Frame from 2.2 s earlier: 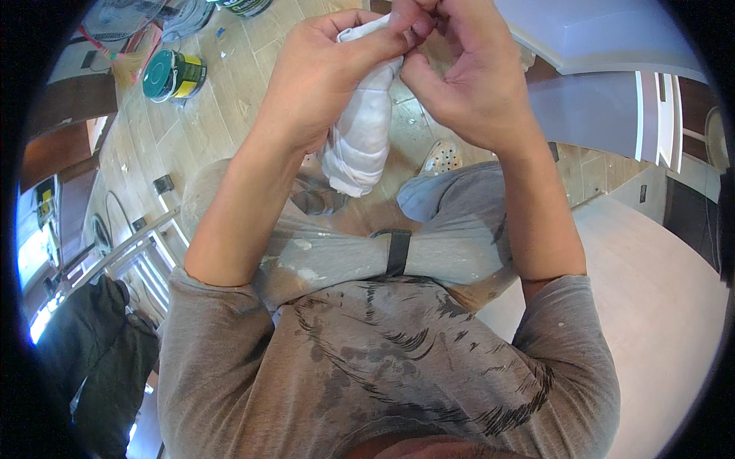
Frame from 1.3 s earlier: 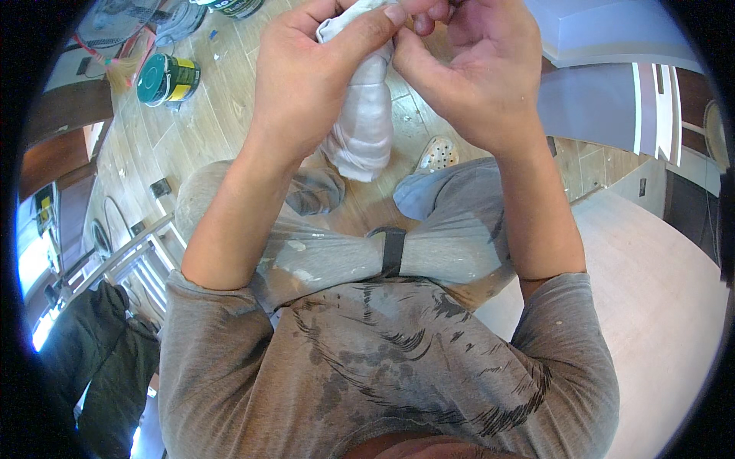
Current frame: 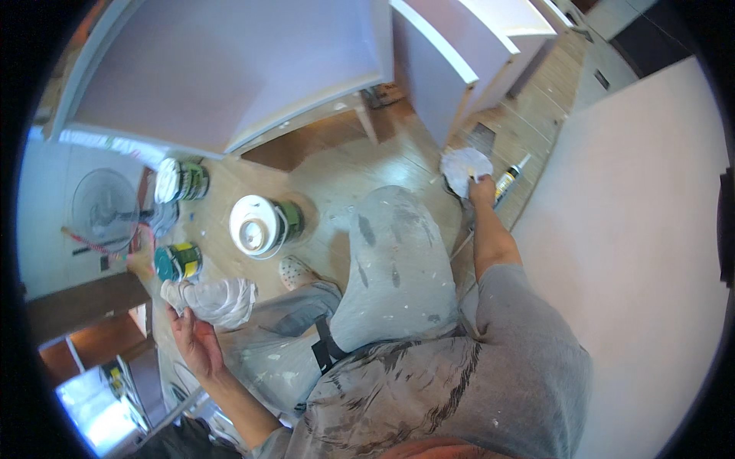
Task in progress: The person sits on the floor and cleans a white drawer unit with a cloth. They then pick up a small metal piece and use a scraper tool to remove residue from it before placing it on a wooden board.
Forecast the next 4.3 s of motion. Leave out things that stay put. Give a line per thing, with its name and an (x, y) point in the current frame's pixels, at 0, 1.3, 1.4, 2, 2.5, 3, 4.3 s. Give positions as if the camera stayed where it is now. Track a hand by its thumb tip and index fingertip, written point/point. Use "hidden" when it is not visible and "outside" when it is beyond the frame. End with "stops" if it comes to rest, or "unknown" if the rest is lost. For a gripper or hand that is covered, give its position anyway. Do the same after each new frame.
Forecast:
crumpled white wiping cloth: (216, 302) (360, 142) (352, 173) (319, 153) (320, 173) (329, 194) (230, 290)
white drawer with long handle: (230, 71) (230, 71) (230, 71) (229, 56) (235, 73) (239, 95) (222, 128)
left hand: (186, 310)/(172, 287) (179, 145)/(162, 146) (190, 142)/(167, 143) (197, 130)/(188, 125) (194, 160)/(180, 147) (210, 195)/(195, 181) (212, 283)/(216, 258)
right hand: (471, 179)/(480, 179) (329, 130)/(344, 135) (317, 155)/(333, 154) (304, 117)/(304, 128) (313, 139)/(310, 146) (318, 160)/(314, 168) (440, 85)/(451, 83)

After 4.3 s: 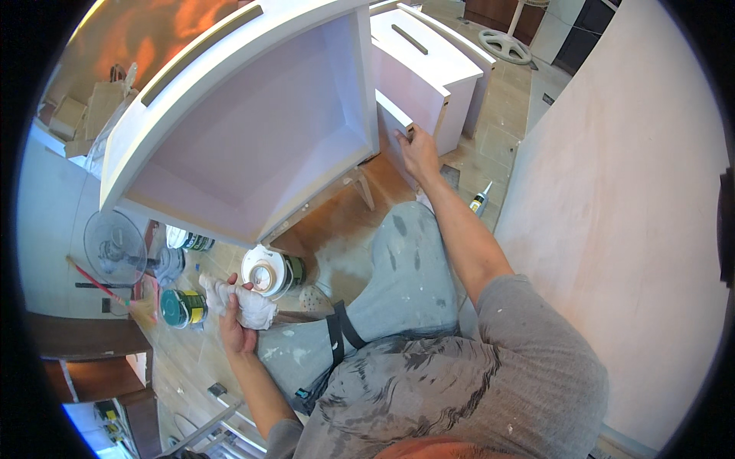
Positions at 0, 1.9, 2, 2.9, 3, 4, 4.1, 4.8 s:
crumpled white wiping cloth: (243, 304) (280, 261) (283, 259) (443, 203) (445, 210) hidden hidden hidden
white drawer with long handle: (253, 129) (253, 129) (253, 129) (253, 129) (253, 129) (234, 80) (237, 80) (251, 100)
left hand: (228, 294)/(231, 277) (285, 424)/(290, 426) (284, 424)/(289, 430) (148, 231)/(145, 213) (166, 224)/(157, 207) (140, 130)/(140, 133) (146, 125)/(145, 126) (184, 137)/(181, 138)
right hand: (398, 133)/(406, 131) (294, 268)/(271, 255) (295, 266)/(273, 254) (446, 204)/(455, 186) (441, 195)/(449, 176) (325, 22)/(330, 16) (317, 27)/(322, 21) (310, 62)/(314, 59)

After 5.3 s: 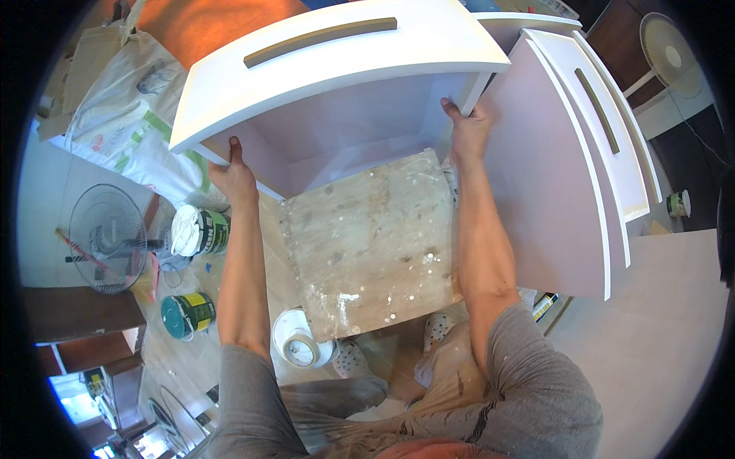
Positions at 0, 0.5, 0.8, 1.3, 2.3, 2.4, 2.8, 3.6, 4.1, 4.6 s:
white drawer with long handle: (342, 106) (348, 116) (340, 119) (332, 110) (334, 117) (333, 115) (325, 136) stops
paint-spattered wooden stool: (370, 243) (370, 243) (370, 243) (370, 243) (376, 268) (375, 267) (374, 273) (389, 282) stops
left hand: (235, 138)/(228, 135) (254, 140)/(248, 136) (255, 152)/(246, 146) (304, 305)/(280, 269) (351, 348)/(314, 331) (351, 347)/(312, 329) (324, 319)/(307, 310) (255, 351)/(239, 328) outside unknown
right hand: (442, 102)/(448, 96) (437, 124)/(444, 112) (438, 127)/(453, 103) (435, 115)/(447, 96) (423, 99)/(435, 91) (422, 100)/(434, 90) (423, 168)/(428, 158) (456, 364)/(458, 341) (419, 392)/(415, 373) (355, 387)/(349, 373)

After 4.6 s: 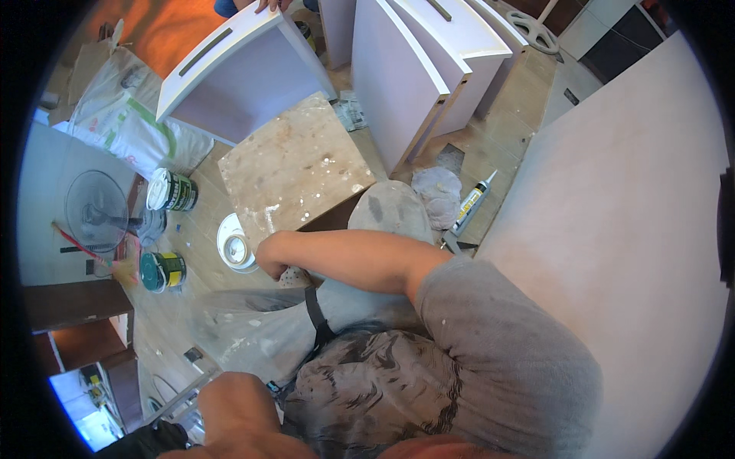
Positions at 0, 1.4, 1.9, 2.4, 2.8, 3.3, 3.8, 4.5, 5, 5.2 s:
crumpled white wiping cloth: (441, 211) (441, 211) (441, 211) (426, 206) (424, 205) (422, 210) (401, 236) stops
round flat white rags: (436, 184) (436, 184) (436, 184) (436, 184) (436, 184) (436, 184) (436, 184) (435, 186) (439, 177) (448, 168)
right hand: (280, 279)/(278, 269) (279, 283)/(276, 277) (239, 284)/(230, 269) (421, 182)/(411, 186) (432, 211)/(450, 194) (439, 228)/(441, 219) (396, 219)/(402, 212) (434, 208)/(442, 200) (457, 184)/(462, 182) (460, 184)/(466, 185)

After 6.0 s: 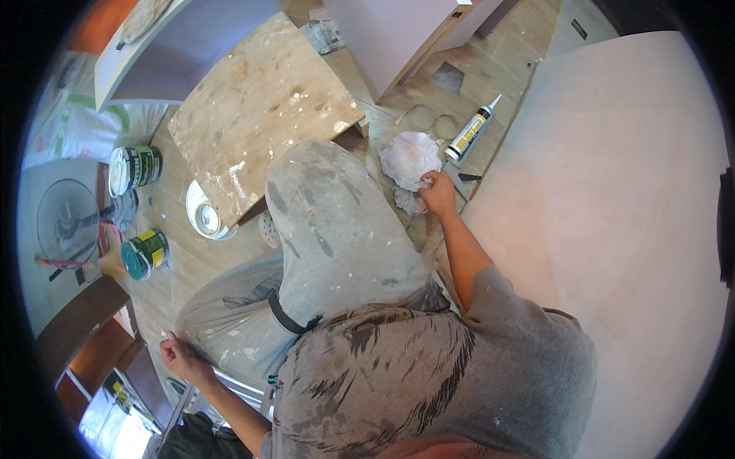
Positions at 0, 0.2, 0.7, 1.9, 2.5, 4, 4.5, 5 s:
left hand: (167, 334)/(179, 350) (167, 333)/(179, 349) (168, 332)/(180, 348) (171, 334)/(183, 348) (172, 337)/(183, 352) (199, 351)/(212, 354) unknown
right hand: (424, 190)/(427, 182) (425, 197)/(430, 190) (415, 179)/(429, 174) (424, 158)/(430, 149) (425, 135)/(420, 125) (440, 159)/(438, 149) (424, 117)/(420, 105) (289, 127)/(271, 124)

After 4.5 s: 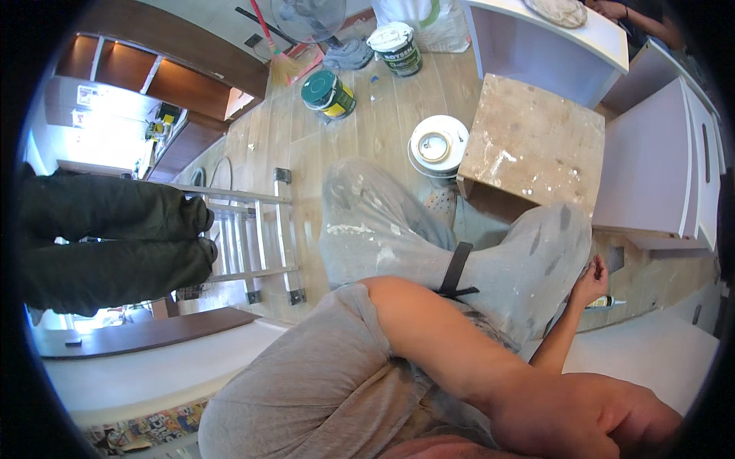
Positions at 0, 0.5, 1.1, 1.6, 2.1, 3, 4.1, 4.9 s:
small metal blade: hidden hidden (597, 215) (601, 194) (615, 232) (612, 227) hidden hidden
flat metal scraper: hidden (326, 119) (326, 119) (326, 119) (326, 119) (342, 128) (322, 141) (402, 116)
right hand: (593, 262)/(597, 255) (592, 191)/(590, 180) (602, 210)/(599, 199) (608, 193)/(608, 186) (625, 217)/(626, 221) (626, 212)/(626, 215) (567, 127)/(566, 123) (504, 128)/(504, 94)

